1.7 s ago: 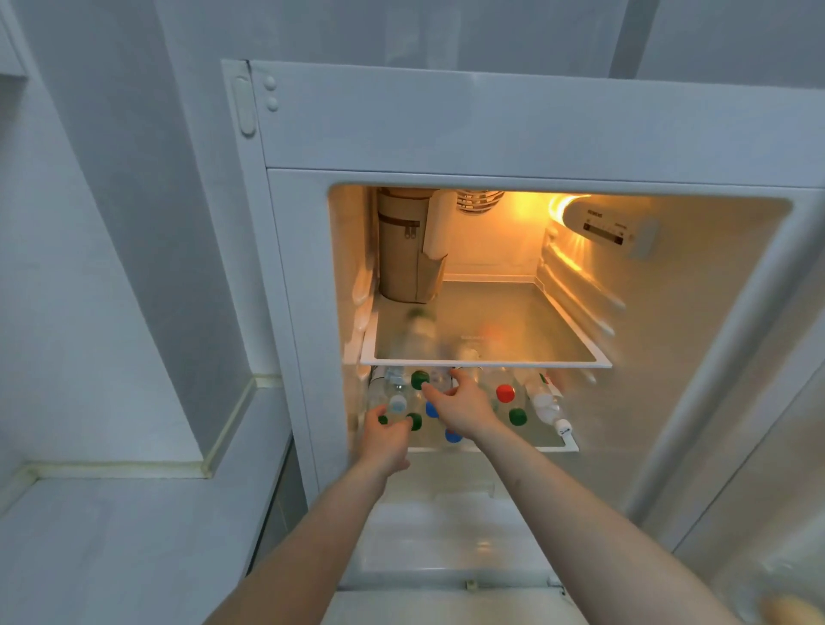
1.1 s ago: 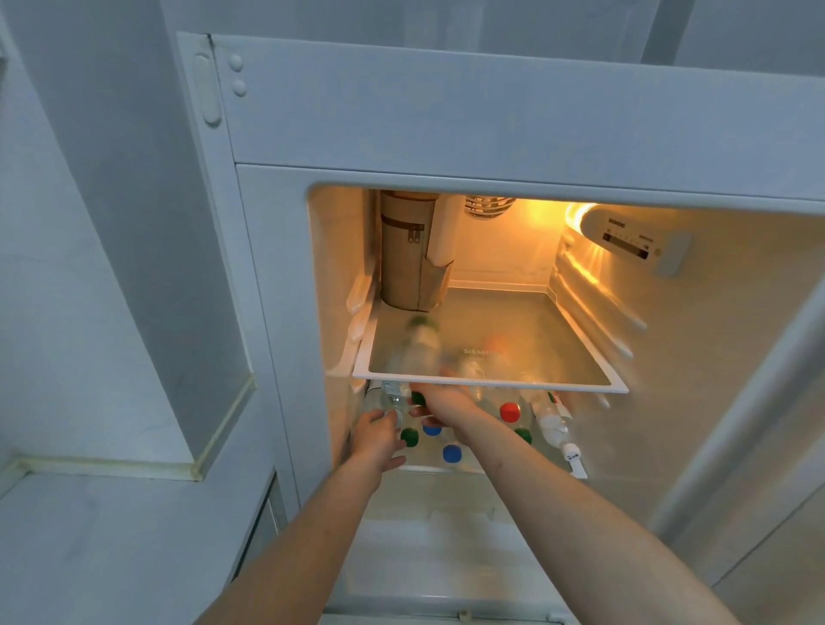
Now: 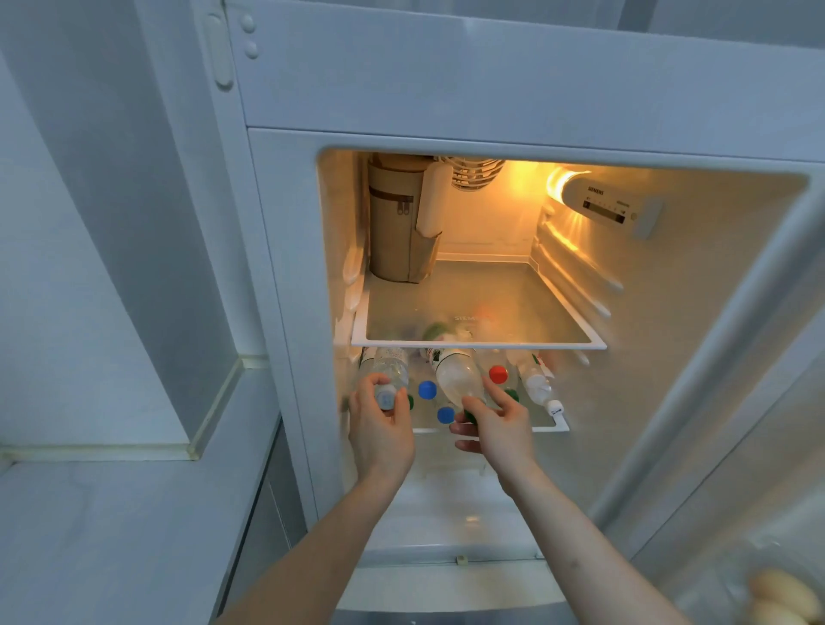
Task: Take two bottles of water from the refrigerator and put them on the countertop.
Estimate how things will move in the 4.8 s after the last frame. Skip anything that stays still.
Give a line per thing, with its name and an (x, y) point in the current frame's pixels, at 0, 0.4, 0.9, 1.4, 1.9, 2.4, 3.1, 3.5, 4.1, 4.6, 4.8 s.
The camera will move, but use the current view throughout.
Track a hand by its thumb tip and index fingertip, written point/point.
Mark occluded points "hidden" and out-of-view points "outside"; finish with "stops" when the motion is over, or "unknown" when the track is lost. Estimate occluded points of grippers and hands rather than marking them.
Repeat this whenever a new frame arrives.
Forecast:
pale blue water bottle: (385, 375) (384, 400) (344, 571) outside outside hidden hidden hidden hidden hidden hidden
green-capped water bottle: (459, 378) (470, 381) (450, 528) (314, 585) outside hidden hidden hidden hidden hidden hidden
left hand: (400, 390)/(390, 382) (395, 394)/(393, 384) (361, 513)/(354, 510) outside outside unknown
right hand: (466, 402)/(484, 372) (499, 387)/(496, 369) (430, 481)/(445, 482) (306, 571)/(307, 558) outside unknown

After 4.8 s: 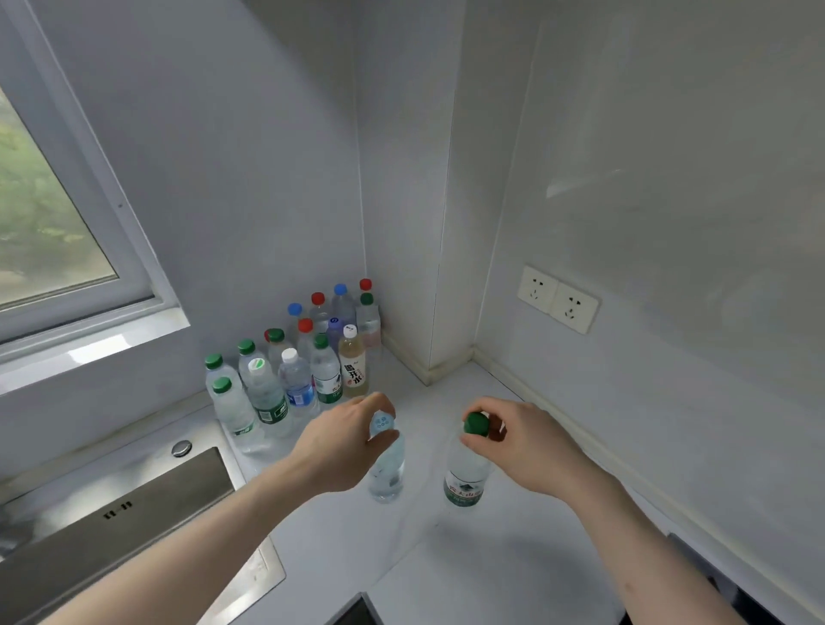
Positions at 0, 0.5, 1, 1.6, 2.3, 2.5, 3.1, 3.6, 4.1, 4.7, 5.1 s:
pale blue water bottle: (385, 459) (379, 392) (387, 359) (376, 356) (377, 351) (376, 350) (375, 348) (372, 346) (372, 346) (372, 346) hidden
green-capped water bottle: (469, 461) (425, 390) (424, 368) (419, 352) (397, 339) (396, 338) (396, 340) (396, 340) (396, 340) (396, 340) hidden
left hand: (397, 424)/(390, 413) (386, 358)/(381, 347) (389, 331)/(387, 323) (371, 326)/(375, 315) (360, 324)/(371, 316) (355, 322)/(368, 315) (353, 331)/(372, 317) (349, 336)/(363, 318) (361, 410)/(373, 385) (512, 572)/(541, 532) outside
right hand: (465, 433)/(472, 427) (425, 361)/(430, 357) (423, 339)/(427, 336) (417, 327)/(422, 324) (399, 316)/(404, 313) (397, 312)/(400, 311) (404, 319)/(400, 302) (396, 341)/(401, 314) (412, 416)/(421, 377) outside/(636, 607) outside

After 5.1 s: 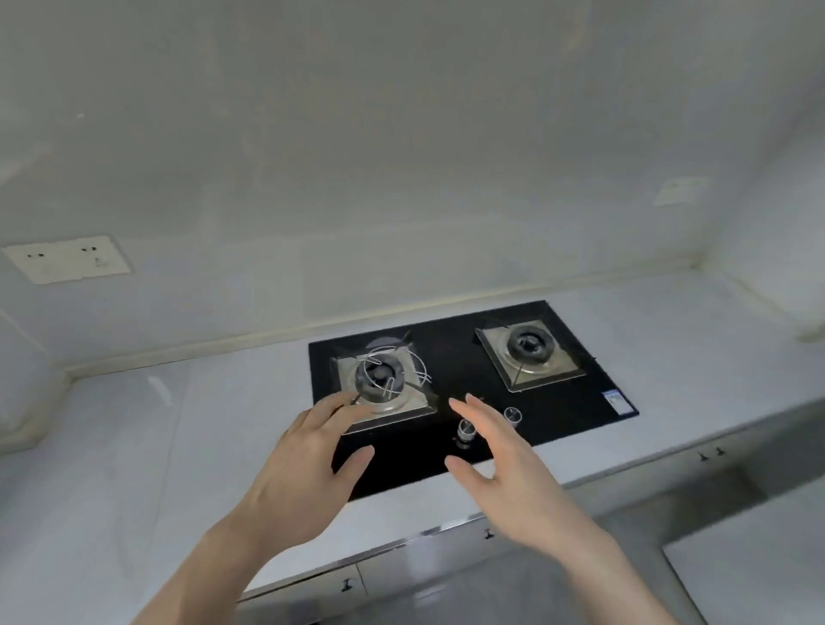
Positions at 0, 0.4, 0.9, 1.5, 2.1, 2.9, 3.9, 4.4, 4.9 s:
left hand: (367, 442)/(373, 401) (649, 455)/(664, 415) outside outside outside outside outside outside outside
right hand: (450, 455)/(448, 394) (740, 520)/(760, 459) outside outside outside outside outside outside outside

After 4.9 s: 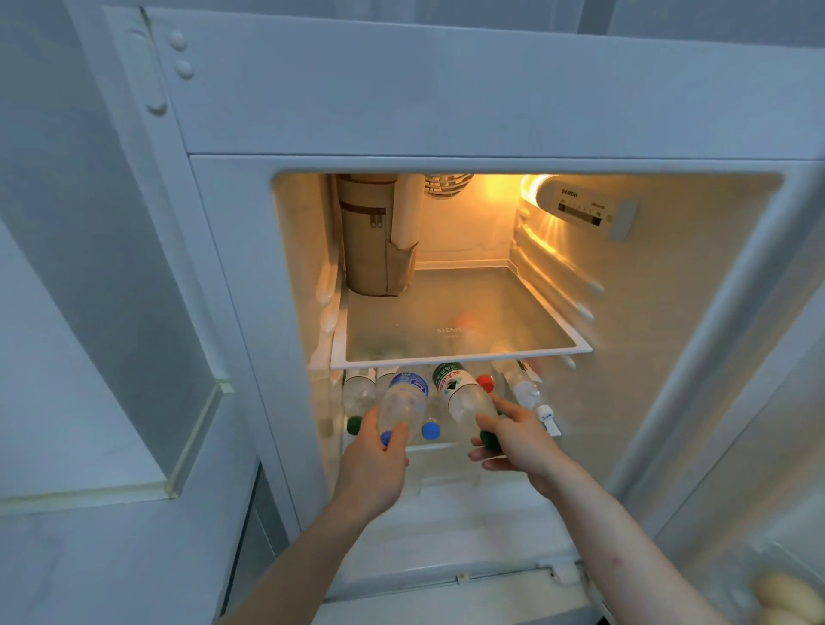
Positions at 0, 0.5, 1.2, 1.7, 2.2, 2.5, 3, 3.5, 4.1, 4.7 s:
blue-capped water bottle with blue label: (402, 405) (412, 553) outside outside hidden hidden hidden hidden hidden hidden
green-capped water bottle: (465, 401) (483, 471) (435, 621) outside outside hidden hidden hidden hidden hidden
left hand: (401, 419)/(392, 404) (398, 473)/(394, 489) (367, 569)/(350, 577) outside unknown
right hand: (480, 419)/(480, 396) (523, 467)/(513, 449) (423, 560)/(440, 565) outside outside unknown

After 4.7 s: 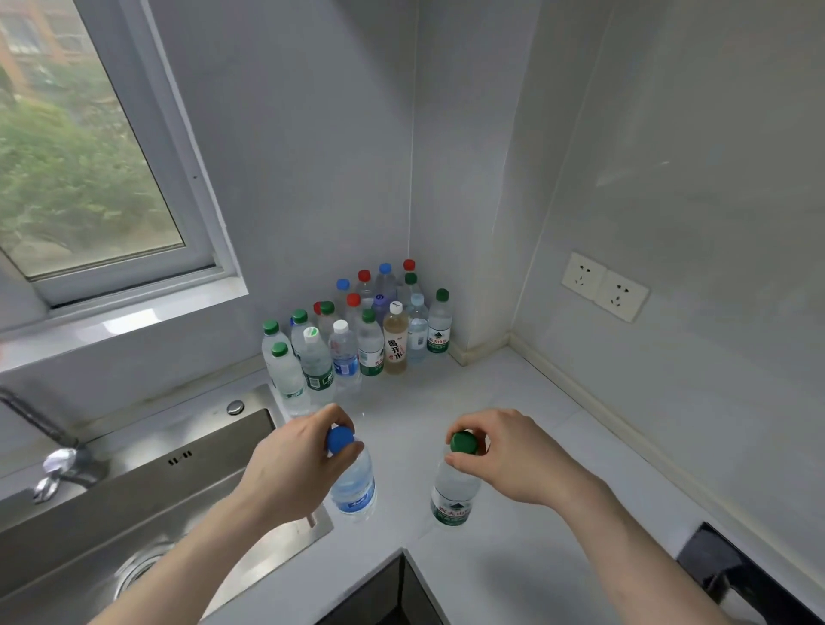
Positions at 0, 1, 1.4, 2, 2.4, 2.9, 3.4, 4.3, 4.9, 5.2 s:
blue-capped water bottle with blue label: (349, 473) (299, 394) (295, 388) (293, 386) (292, 386) (283, 381) (283, 381) hidden hidden hidden
green-capped water bottle: (456, 481) (372, 396) (357, 374) (323, 374) (319, 374) (313, 370) (313, 370) hidden hidden hidden
left hand: (362, 433)/(347, 432) (308, 370)/(300, 365) (303, 363)/(294, 358) (298, 366)/(290, 354) (298, 364)/(291, 355) (281, 369)/(281, 351) (331, 426)/(340, 396) outside unknown
right hand: (447, 452)/(452, 443) (368, 377)/(372, 371) (350, 361)/(355, 355) (314, 359)/(321, 353) (310, 360)/(317, 347) (328, 374)/(336, 341) (408, 446)/(425, 403) unknown

